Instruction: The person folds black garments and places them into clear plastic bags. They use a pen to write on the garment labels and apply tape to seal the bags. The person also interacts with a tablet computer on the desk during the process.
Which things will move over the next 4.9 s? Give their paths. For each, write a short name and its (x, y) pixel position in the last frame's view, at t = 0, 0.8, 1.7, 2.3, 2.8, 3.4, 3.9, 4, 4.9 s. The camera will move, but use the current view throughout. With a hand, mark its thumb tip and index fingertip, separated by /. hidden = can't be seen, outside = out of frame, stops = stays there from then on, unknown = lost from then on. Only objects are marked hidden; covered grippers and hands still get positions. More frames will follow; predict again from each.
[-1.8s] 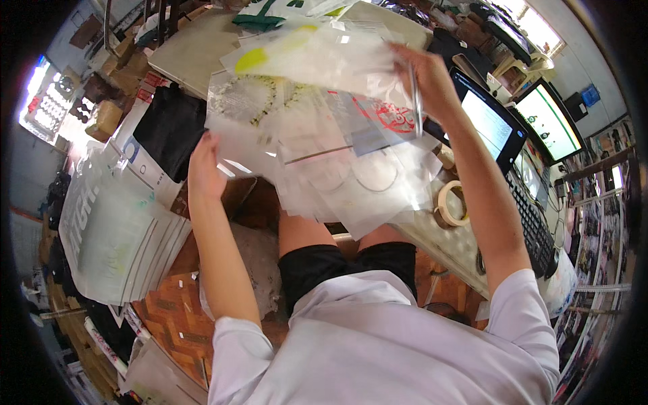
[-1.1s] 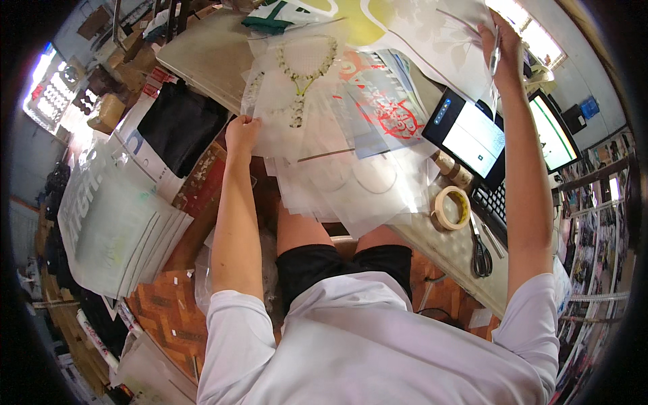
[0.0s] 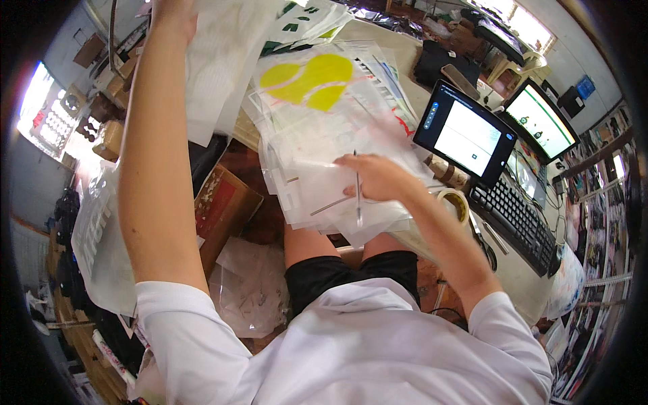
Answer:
clear ballpoint pen: (357, 188) (427, 199) (468, 191) (491, 223) (420, 102) (483, 171) (518, 227) (521, 235) (510, 233)
transfer sheet with floral racket: (223, 61) (358, 154) (399, 176) (430, 171) (360, 105) (344, 120) stops
transfer sheet with floral racket: hidden (342, 141) (298, 164) (300, 74) stops
black folded tote bag: (206, 160) (206, 160) (206, 160) (206, 160) (206, 160) (181, 148) (185, 167) (192, 162) (190, 151)
large clear plastic bag: (329, 142) (329, 142) (314, 187) (321, 175) stops
left hand: outside (335, 202)/(330, 209) (239, 209)/(244, 184) (247, 55)/(240, 38) (212, 181)/(198, 156) (180, 162)/(173, 156) (185, 167)/(178, 171) (192, 170)/(181, 178) (139, 132)/(143, 125)
right hand: (350, 194)/(341, 164) (409, 169)/(409, 159) (434, 155)/(436, 144) (464, 181)/(468, 170) (389, 91)/(395, 77) (468, 135)/(475, 114) (514, 195)/(519, 176) (517, 200)/(522, 182) (507, 201)/(512, 181)

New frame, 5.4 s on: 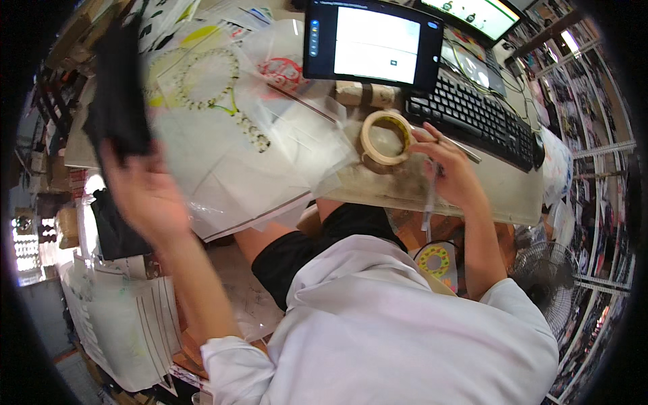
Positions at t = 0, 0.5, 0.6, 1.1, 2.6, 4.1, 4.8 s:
clear ballpoint pen: (430, 197) (425, 208) (434, 213) (453, 206) (470, 230) (431, 188) (258, 109)
black folded tote bag: (122, 91) (225, 124) (225, 124) (225, 124) (225, 124) (237, 145) (260, 177)
roll of masking tape: (387, 138) (393, 155) (399, 164) (391, 176) (390, 138) stops
black-handled scissors: (442, 164) (442, 164) (442, 164) (436, 162) (462, 181) (455, 174) (455, 174)
left hand: (130, 160)/(117, 136) (362, 176)/(350, 167) (373, 177)/(364, 174) (378, 180)/(362, 190) (347, 141)/(342, 141) (175, 120)/(175, 102) (224, 158)/(225, 136)
right hand: (422, 161)/(416, 149) (409, 185)/(409, 174) (413, 194)/(414, 180) (456, 190)/(462, 185) (465, 195)/(474, 203) (396, 171)/(400, 150) (211, 114)/(224, 127)

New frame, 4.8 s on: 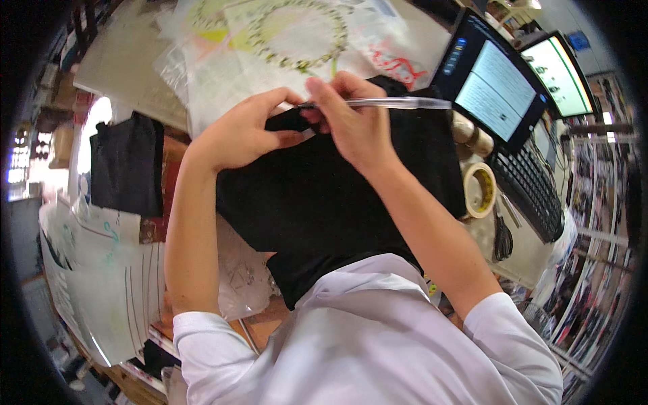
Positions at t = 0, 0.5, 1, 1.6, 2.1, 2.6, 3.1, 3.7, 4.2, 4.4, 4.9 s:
clear ballpoint pen: (375, 103) (376, 115) (374, 113) (359, 114) (347, 111) (377, 104) (373, 100) (549, 164) (451, 203) (439, 198) (471, 166)
black folded tote bag: (334, 177) (326, 178) (329, 179) (337, 186) (341, 177) (330, 178) (334, 176) (349, 179) (339, 215) (334, 220) (334, 218)
left hand: (299, 140)/(304, 111) (289, 142)/(301, 110) (288, 143)/(301, 110) (284, 142)/(295, 109) (283, 145)/(294, 109) (289, 144)/(301, 110) (291, 141)/(300, 109) (294, 185)/(300, 132) (314, 234)/(321, 173) (309, 235)/(316, 173) (308, 234)/(318, 172)
right hand: (310, 81)/(318, 105) (308, 108)/(333, 123) (308, 109)/(333, 123) (305, 110)/(323, 124) (305, 109)/(324, 121) (314, 106)/(332, 118) (317, 104)/(329, 114) (565, 140)/(553, 152) (380, 177)/(388, 198) (367, 169)/(385, 197) (457, 125)/(441, 146)

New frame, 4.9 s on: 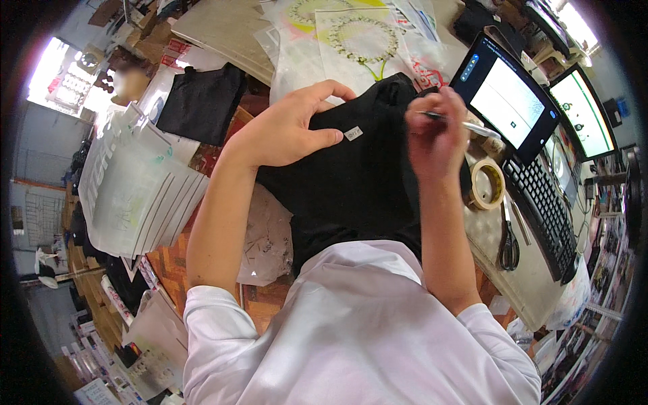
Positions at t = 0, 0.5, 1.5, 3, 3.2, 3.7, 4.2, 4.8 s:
clear ballpoint pen: (461, 124) (522, 112) (502, 100) (532, 264) (543, 240) (542, 177) (558, 195) (542, 231)
transfer sheet with floral racket: (368, 55) (368, 55) (368, 55) (357, 55) (210, 108) (114, 377) (139, 372) hidden
black folded tote bag: (359, 164) (258, 172) (132, 373) (135, 370) (135, 370) (135, 370) (135, 370) hidden
left hand: (337, 140)/(354, 104) (139, 197)/(106, 135) (142, 384)/(143, 391) (327, 58)/(325, 46) (175, 81)/(178, 64) (121, 385)/(126, 392) (122, 369)/(123, 380) (211, 146)/(211, 122)
right hand: (447, 91)/(438, 106) (537, 102)/(531, 124) (516, 89)/(504, 81) (537, 218)/(529, 211) (545, 200)/(535, 184) (530, 130)/(513, 111) (534, 135)/(518, 121) (539, 184)/(531, 183)

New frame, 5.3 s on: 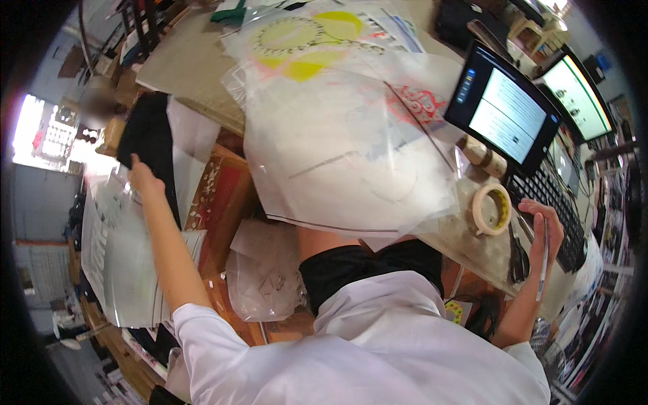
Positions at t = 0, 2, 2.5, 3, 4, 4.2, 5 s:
clear ballpoint pen: (544, 258) (514, 313) (478, 344) (509, 313) (401, 92) (395, 93) (390, 100)
black folded tote bag: (150, 147) (383, 169) (383, 169) (383, 169) (346, 164) (340, 167) (337, 167)
roll of masking tape: (491, 209) (488, 209) (514, 205) (488, 209) (492, 213) stops
black-handled scissors: (516, 253) (503, 258) (468, 280) (519, 262) (511, 259) stops
left hand: (136, 145)/(144, 155) (471, 231)/(471, 240) (486, 224)/(489, 235) (480, 231)/(477, 228) (345, 110)/(328, 106) (340, 109)/(323, 104) (335, 109)/(320, 103)
right hand: (539, 214)/(532, 211) (498, 294)/(510, 292) (455, 321)/(472, 316) (518, 281)/(517, 289) (358, 76)/(360, 86) (351, 90)/(365, 102) (346, 97)/(361, 106)

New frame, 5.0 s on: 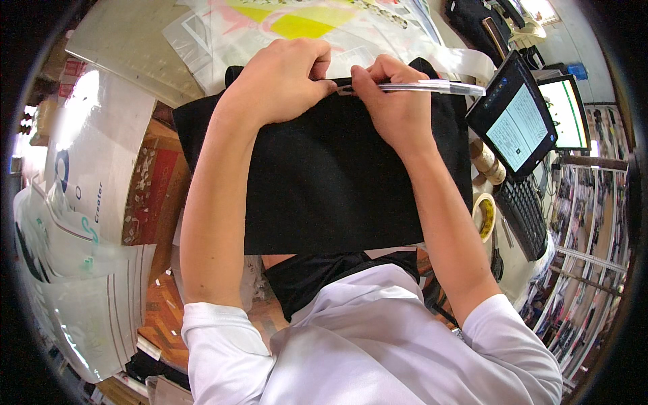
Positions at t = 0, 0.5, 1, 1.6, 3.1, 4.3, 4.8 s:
clear ballpoint pen: (413, 87) (414, 86) (413, 85) (415, 80) (560, 125) hidden (524, 244)
black folded tote bag: (329, 170) (328, 170) (328, 169) (328, 170) hidden outside outside
large clear plastic bag: hidden hidden hidden hidden (331, 247) (331, 247) (346, 172)
right hand: (351, 71)/(366, 86) (351, 71)/(371, 87) (354, 71)/(373, 86) (358, 67)/(375, 83) (569, 140)/(562, 125) (578, 155)/(567, 120) (517, 207)/(498, 199)

